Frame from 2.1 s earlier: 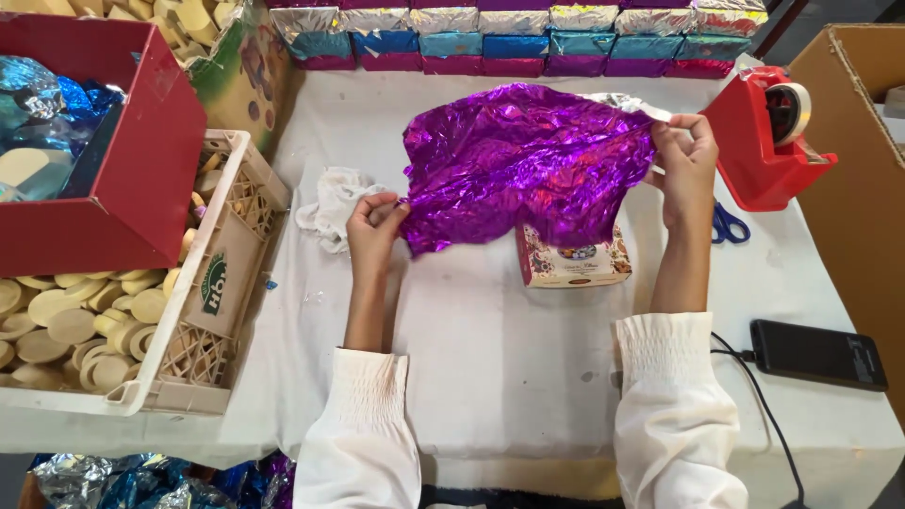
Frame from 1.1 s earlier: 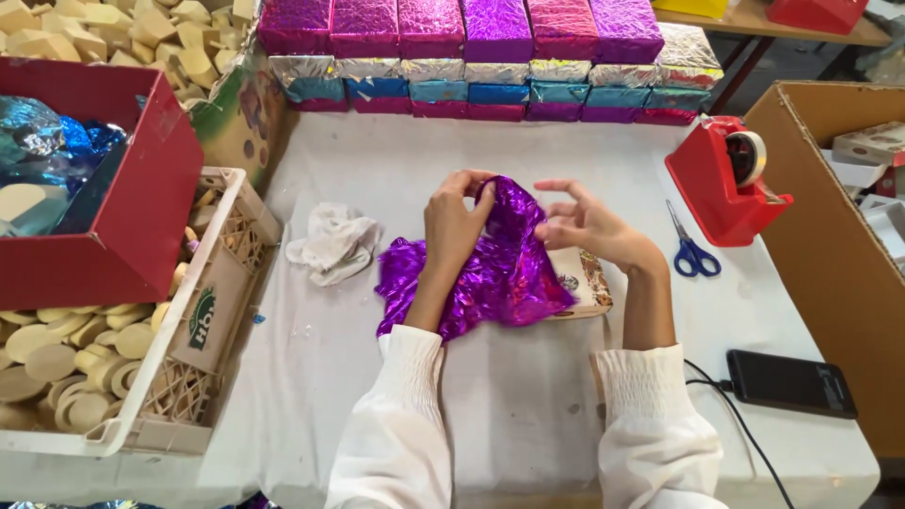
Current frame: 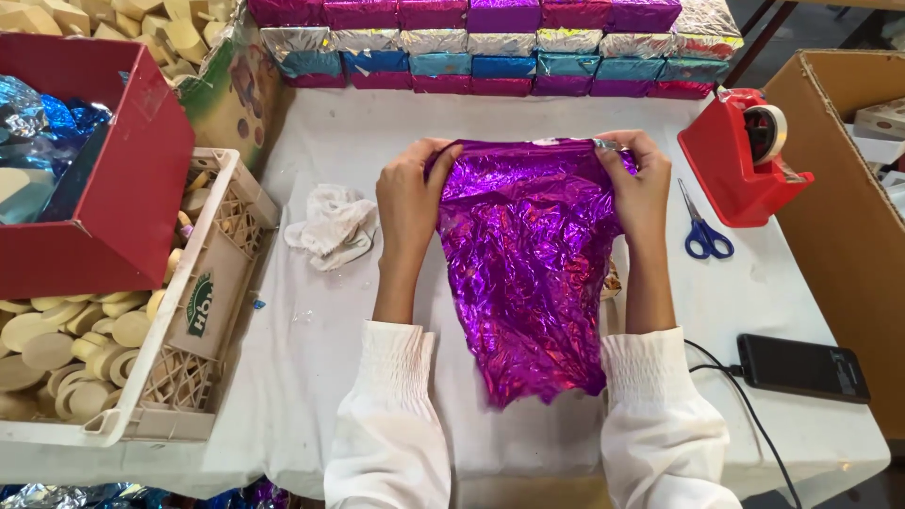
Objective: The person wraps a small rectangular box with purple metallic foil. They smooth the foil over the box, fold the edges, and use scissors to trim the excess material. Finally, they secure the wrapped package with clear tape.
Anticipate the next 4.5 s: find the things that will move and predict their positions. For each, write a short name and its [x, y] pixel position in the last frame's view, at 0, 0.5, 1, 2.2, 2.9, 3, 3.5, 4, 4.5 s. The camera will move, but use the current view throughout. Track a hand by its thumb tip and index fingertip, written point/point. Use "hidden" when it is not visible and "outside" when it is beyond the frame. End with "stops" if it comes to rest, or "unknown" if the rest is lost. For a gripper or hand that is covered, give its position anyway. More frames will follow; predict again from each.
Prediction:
purple and silver foil sheet: [529, 257] [525, 256] [522, 241] [493, 221] [498, 203] [491, 204] [353, 137] [641, 256] [636, 282]
left hand: [458, 145]/[453, 144] [459, 151]/[448, 147] [467, 169]/[477, 176] [399, 158]/[381, 157] [397, 163]/[390, 133] [384, 158]/[383, 136] [414, 185]/[419, 189] [548, 211]/[570, 213] [488, 163]/[489, 155]
right hand: [602, 149]/[601, 142] [607, 144]/[612, 144] [642, 135]/[647, 141] [598, 220]/[559, 133] [656, 125]/[650, 113] [672, 128]/[664, 113] [578, 145]/[557, 149] [573, 157]/[573, 146] [588, 163]/[605, 151]

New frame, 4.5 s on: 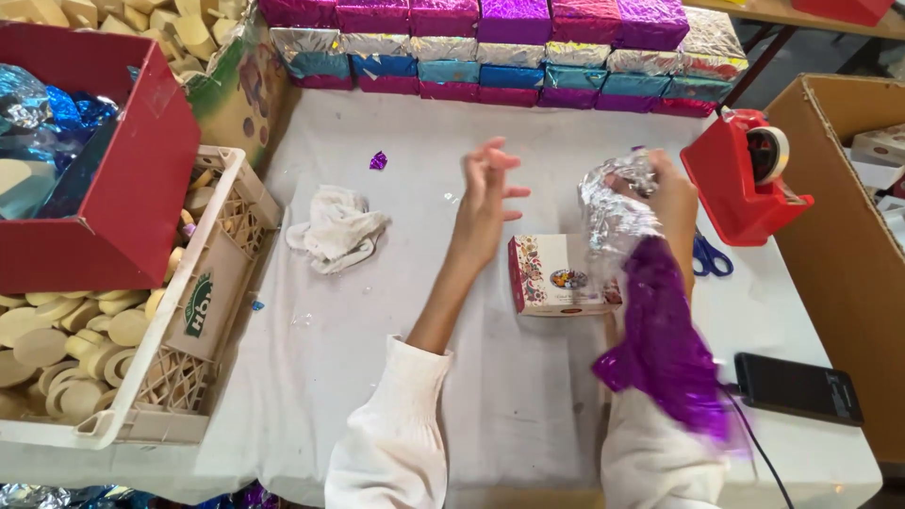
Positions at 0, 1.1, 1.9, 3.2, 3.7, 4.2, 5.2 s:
purple and silver foil sheet: [651, 290] [558, 263] [529, 276] [526, 280] [521, 271] [524, 269] [514, 274]
small floral printed box: [563, 274] hidden hidden hidden hidden hidden [633, 252]
left hand: [508, 166]/[507, 158] [429, 176]/[424, 179] [464, 193]/[454, 174] unknown
right hand: [607, 170]/[624, 159] [610, 163]/[622, 165] [565, 199]/[572, 190] [565, 208]/[575, 200] [570, 205]/[584, 202] [603, 215]/[609, 216] [642, 231]/[651, 210]

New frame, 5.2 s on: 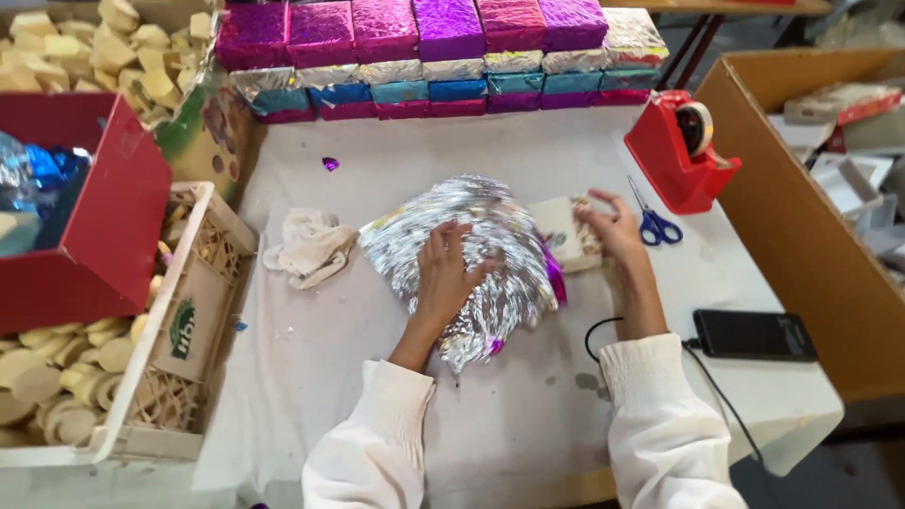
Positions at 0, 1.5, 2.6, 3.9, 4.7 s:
purple and silver foil sheet: [464, 266] [493, 247] stops
small floral printed box: [568, 232] [515, 242] [506, 239] stops
left hand: [487, 264]/[468, 227] [467, 265]/[438, 223] [490, 276]/[453, 223] [455, 263]/[454, 212] [470, 281]/[444, 237]
right hand: [577, 213]/[585, 193] [544, 219]/[550, 209] [538, 224]/[544, 209] [543, 218]/[542, 202] [542, 224]/[547, 212]

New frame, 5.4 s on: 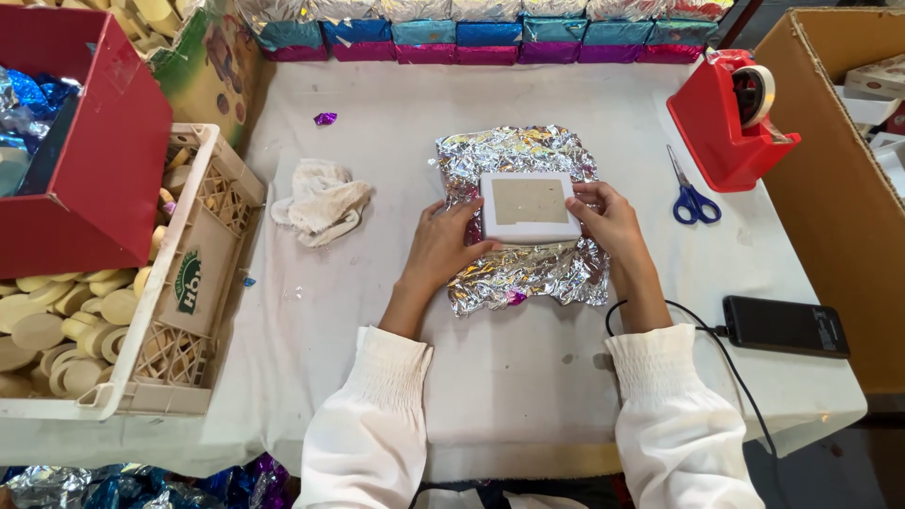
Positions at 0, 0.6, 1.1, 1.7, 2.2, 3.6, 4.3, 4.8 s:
small silvery-pink foil scrap: hidden hidden [614, 201] [615, 203] [641, 180] stops
left hand: [501, 248]/[482, 195] [503, 238]/[492, 195] [504, 244]/[482, 183] [506, 244]/[486, 190] [504, 243]/[486, 191] [484, 272]/[455, 204] [477, 223]/[472, 222] [503, 238]/[488, 192]
right hand: [571, 200]/[573, 189] [585, 209]/[580, 184] [592, 206]/[602, 187] [601, 196]/[602, 192] [693, 186]/[752, 175] [604, 227]/[625, 193] [605, 225]/[607, 192] [590, 239]/[593, 203]

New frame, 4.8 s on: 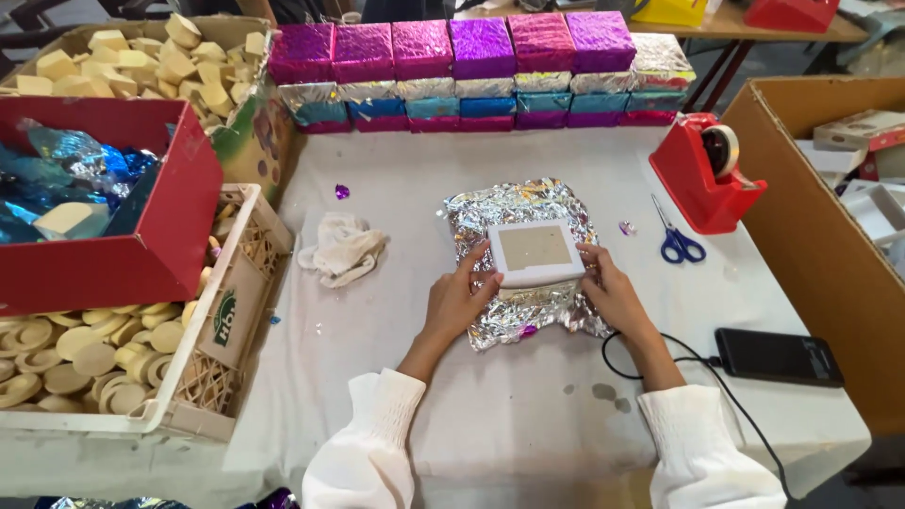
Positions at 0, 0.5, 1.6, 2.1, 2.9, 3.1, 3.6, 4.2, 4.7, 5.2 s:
purple and silver foil sheet: [523, 263] [523, 263] [520, 253] [523, 247] [525, 243] [523, 242] [521, 243] stops
left hand: [500, 280]/[485, 239] [498, 312]/[475, 246] [491, 307]/[492, 300] [494, 301]/[488, 261] [521, 275]/[501, 239] [545, 274]/[519, 213] [541, 268]/[518, 225] [540, 267]/[520, 230] [537, 245]/[519, 230] [533, 225]/[508, 232]
right hand: [581, 280]/[581, 247] [568, 266]/[577, 245] [573, 339]/[563, 302] [586, 273]/[582, 261] [586, 250]/[584, 256] [587, 251]/[584, 255] [584, 259]/[602, 242] [531, 293]/[550, 252] [533, 289]/[540, 265] [535, 293]/[521, 270]

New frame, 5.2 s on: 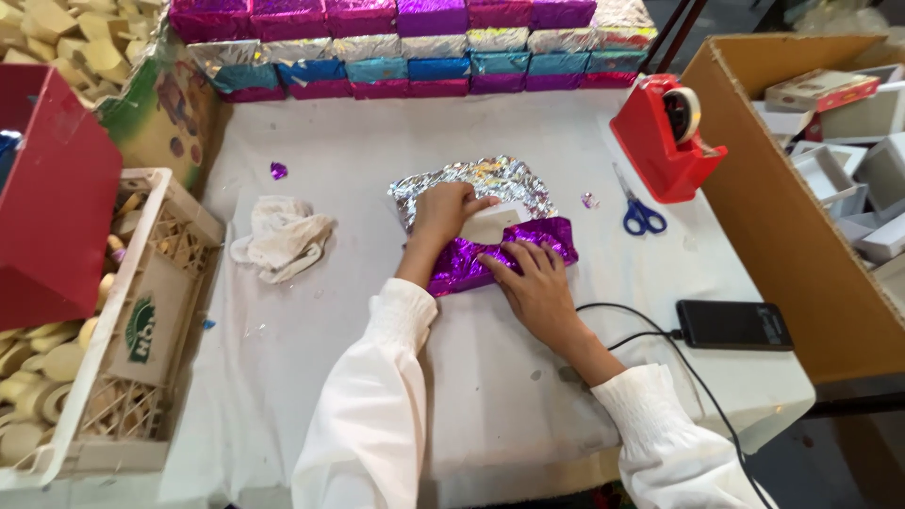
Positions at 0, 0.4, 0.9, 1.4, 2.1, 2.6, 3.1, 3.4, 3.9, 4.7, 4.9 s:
purple and silver foil sheet: [484, 229] [484, 231] [490, 234] [490, 238] [492, 240] [486, 245] [482, 246] [479, 244] [486, 247] stops
left hand: [496, 201]/[469, 209] [473, 181]/[459, 156] [492, 187]/[481, 184] [500, 240]/[491, 232] [488, 236]/[489, 228] [496, 244]/[497, 240] [506, 266]/[498, 234] [510, 278]/[503, 248] [504, 282]/[498, 259] stops
right hand: [500, 277]/[484, 254] [485, 289]/[482, 255] [481, 295]/[482, 255] [483, 300]/[491, 262] [492, 296]/[496, 257] [494, 288]/[497, 254] [505, 276]/[513, 237] [515, 270]/[541, 211] [540, 193]/[531, 145] [562, 213]/[545, 183] [566, 217]/[556, 207]

